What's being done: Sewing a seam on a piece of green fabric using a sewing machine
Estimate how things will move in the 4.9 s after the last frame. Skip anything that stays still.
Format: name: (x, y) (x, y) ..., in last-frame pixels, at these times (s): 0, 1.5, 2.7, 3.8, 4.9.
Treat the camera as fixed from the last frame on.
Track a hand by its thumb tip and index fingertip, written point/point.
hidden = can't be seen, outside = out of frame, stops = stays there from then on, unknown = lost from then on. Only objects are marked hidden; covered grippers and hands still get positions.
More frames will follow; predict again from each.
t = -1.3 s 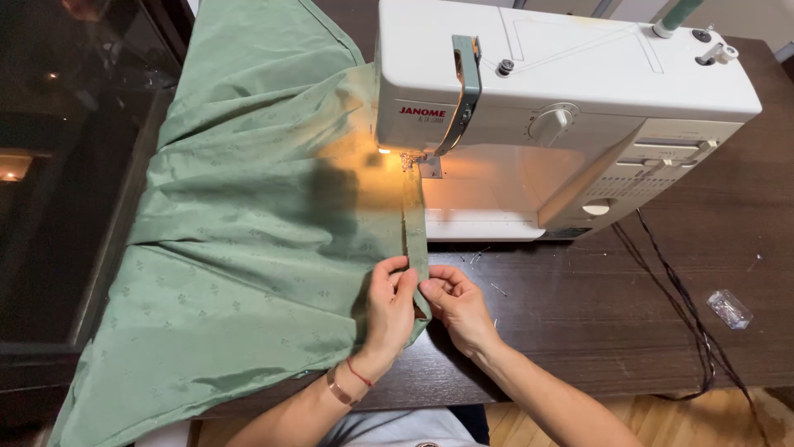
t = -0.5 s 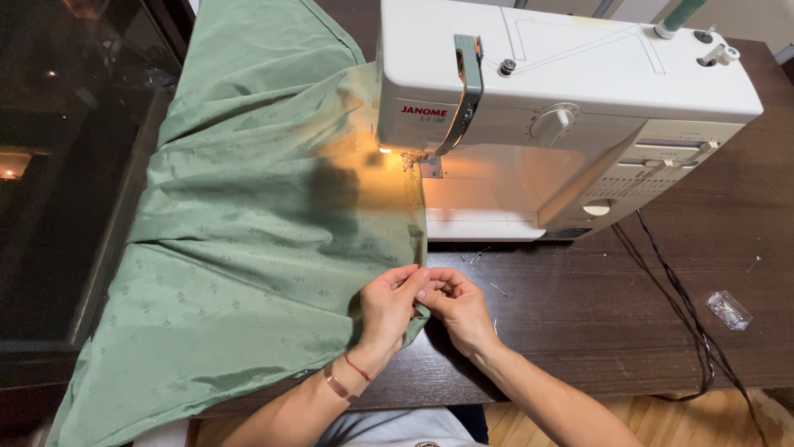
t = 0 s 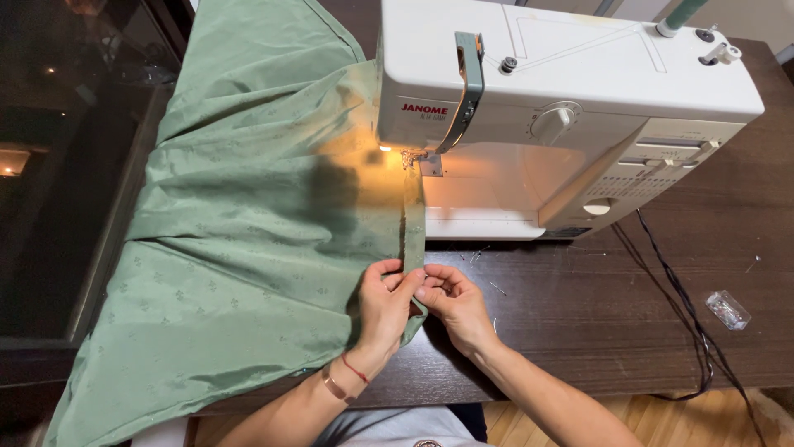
left hand: (424, 271)/(403, 262) (414, 296)/(405, 293) (415, 275)/(413, 266) (409, 278)/(411, 276) (415, 285)/(404, 262)
right hand: (416, 290)/(426, 270) (420, 262)/(406, 267) (441, 237)/(439, 240) (423, 264)/(415, 275) (411, 264)/(419, 283)

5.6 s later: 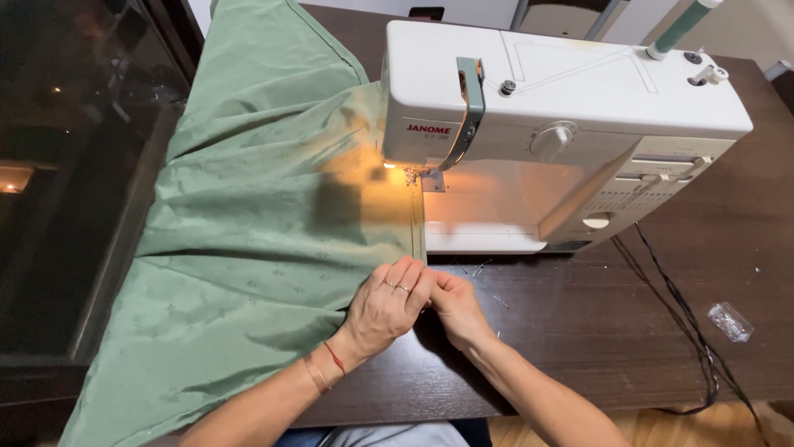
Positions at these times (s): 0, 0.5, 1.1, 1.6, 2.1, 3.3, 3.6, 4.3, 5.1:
green fabric: (273, 228) (272, 227) (274, 225) (273, 224) (273, 222) (270, 215) (272, 215) (273, 207) (274, 197)
left hand: (426, 289)/(432, 271) (420, 278)/(421, 277) (419, 290)/(415, 270) (393, 170)/(382, 148) (395, 162)/(388, 147) (387, 153)/(382, 125) (394, 111)/(380, 126) (393, 104)/(387, 121) (389, 92)/(389, 97)
right hand: (417, 276)/(420, 287) (428, 290)/(421, 285) (418, 267)/(408, 263) (420, 265)/(407, 262) (416, 267)/(405, 263) (422, 241)/(407, 237) (420, 235)/(408, 231) (422, 231)/(412, 217) (403, 243)/(414, 202)

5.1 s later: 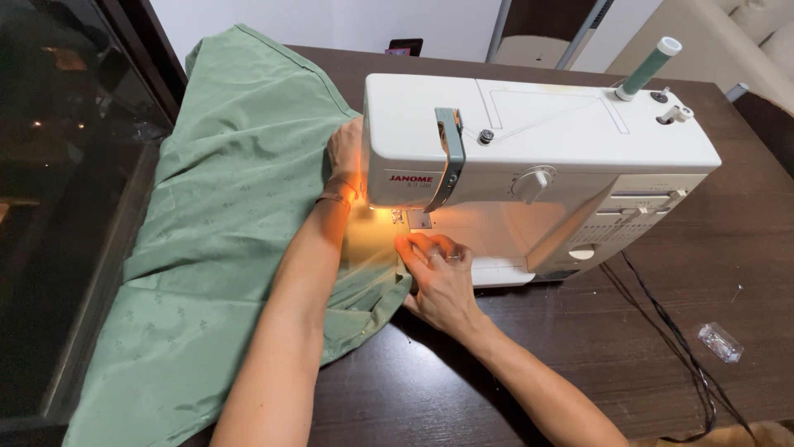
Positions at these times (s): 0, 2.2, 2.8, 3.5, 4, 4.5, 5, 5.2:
green fabric: (254, 241) (252, 244) (250, 243) (256, 247) (255, 256) (253, 277) (259, 277) (259, 281)
left hand: (368, 130)/(368, 134) (424, 297)/(407, 243) (420, 300)/(405, 235) (351, 358)/(326, 333) (334, 341)/(330, 343) (425, 386)/(423, 366) (428, 406)/(431, 407) (385, 360)/(397, 356)
right hand: (387, 282)/(395, 241) outside/(739, 87) (750, 100)/(690, 69) (723, 227)/(726, 211) (387, 341)/(391, 335) (426, 362)/(430, 347) (430, 382)/(423, 378) (429, 380)/(433, 384)

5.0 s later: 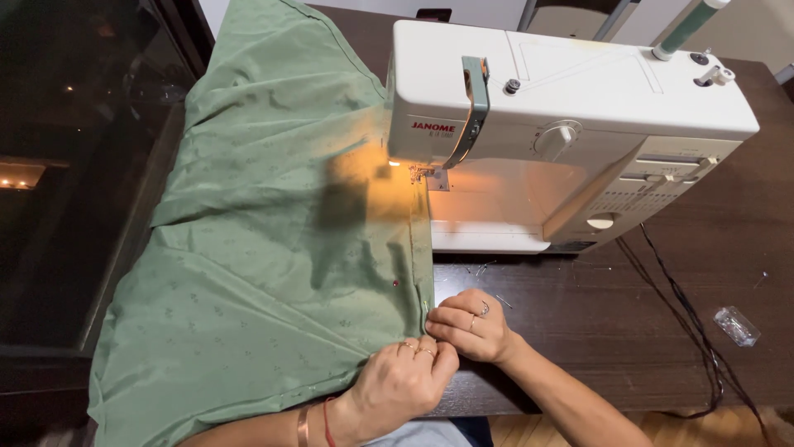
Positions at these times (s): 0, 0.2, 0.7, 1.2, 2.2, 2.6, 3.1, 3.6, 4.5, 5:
left hand: (434, 351)/(437, 353) (396, 309)/(407, 306) (397, 216)/(402, 220) (390, 278)/(384, 287) (594, 284)/(588, 290) (612, 265)/(610, 267) (408, 233)/(411, 235) (414, 205)/(427, 200) (427, 218)/(421, 225) (436, 273)/(431, 275)

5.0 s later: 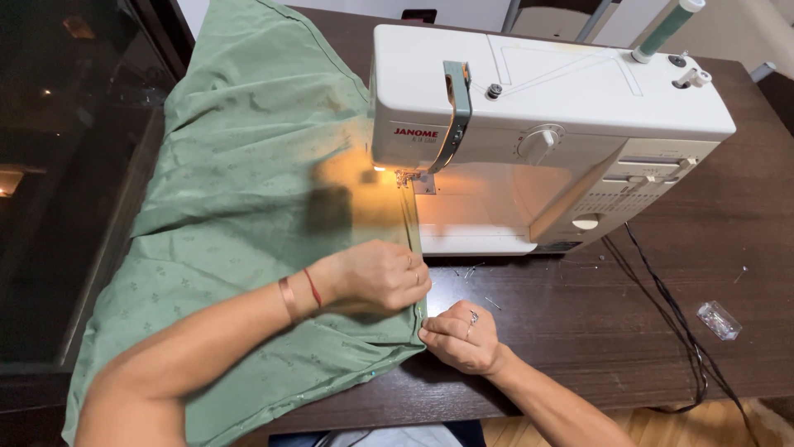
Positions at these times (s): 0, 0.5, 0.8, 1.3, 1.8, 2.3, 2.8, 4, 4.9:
left hand: (422, 279)/(418, 280) (419, 299)/(412, 297) (413, 299)/(407, 296) (405, 372)/(413, 303) (409, 311)/(410, 304) (407, 305)/(407, 304) (397, 337)/(407, 305) (408, 242)/(414, 237) (414, 310)/(411, 304)

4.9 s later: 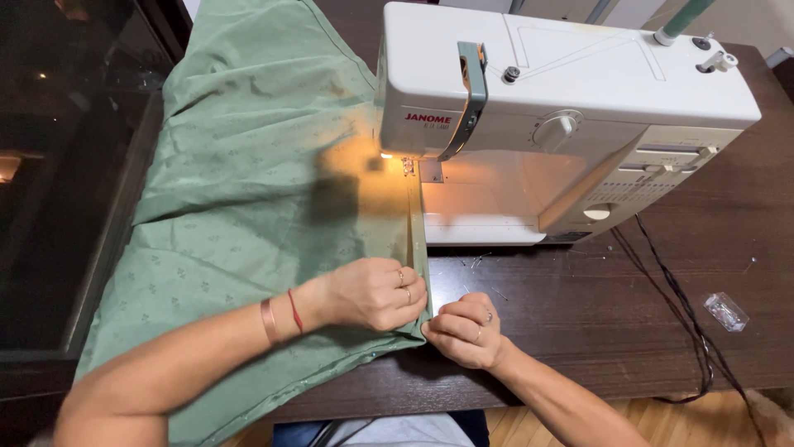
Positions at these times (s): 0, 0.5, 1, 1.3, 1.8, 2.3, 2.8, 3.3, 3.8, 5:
left hand: (422, 302)/(419, 295) (420, 301)/(423, 300) (405, 268)/(420, 265) (424, 244)/(423, 243) (418, 242)/(426, 240) (422, 251)/(422, 255) (416, 276)/(413, 280) (422, 283)/(420, 284) (413, 308)/(419, 290) (401, 284)/(404, 290)
right hand: (428, 327)/(429, 333) (424, 323)/(423, 327) (429, 323)/(426, 328) (429, 322)/(426, 329) (429, 324)/(425, 328) (426, 324)/(423, 328) (424, 324)/(421, 328) (420, 322)/(419, 328) (418, 322)/(418, 326) (412, 312)/(418, 317)

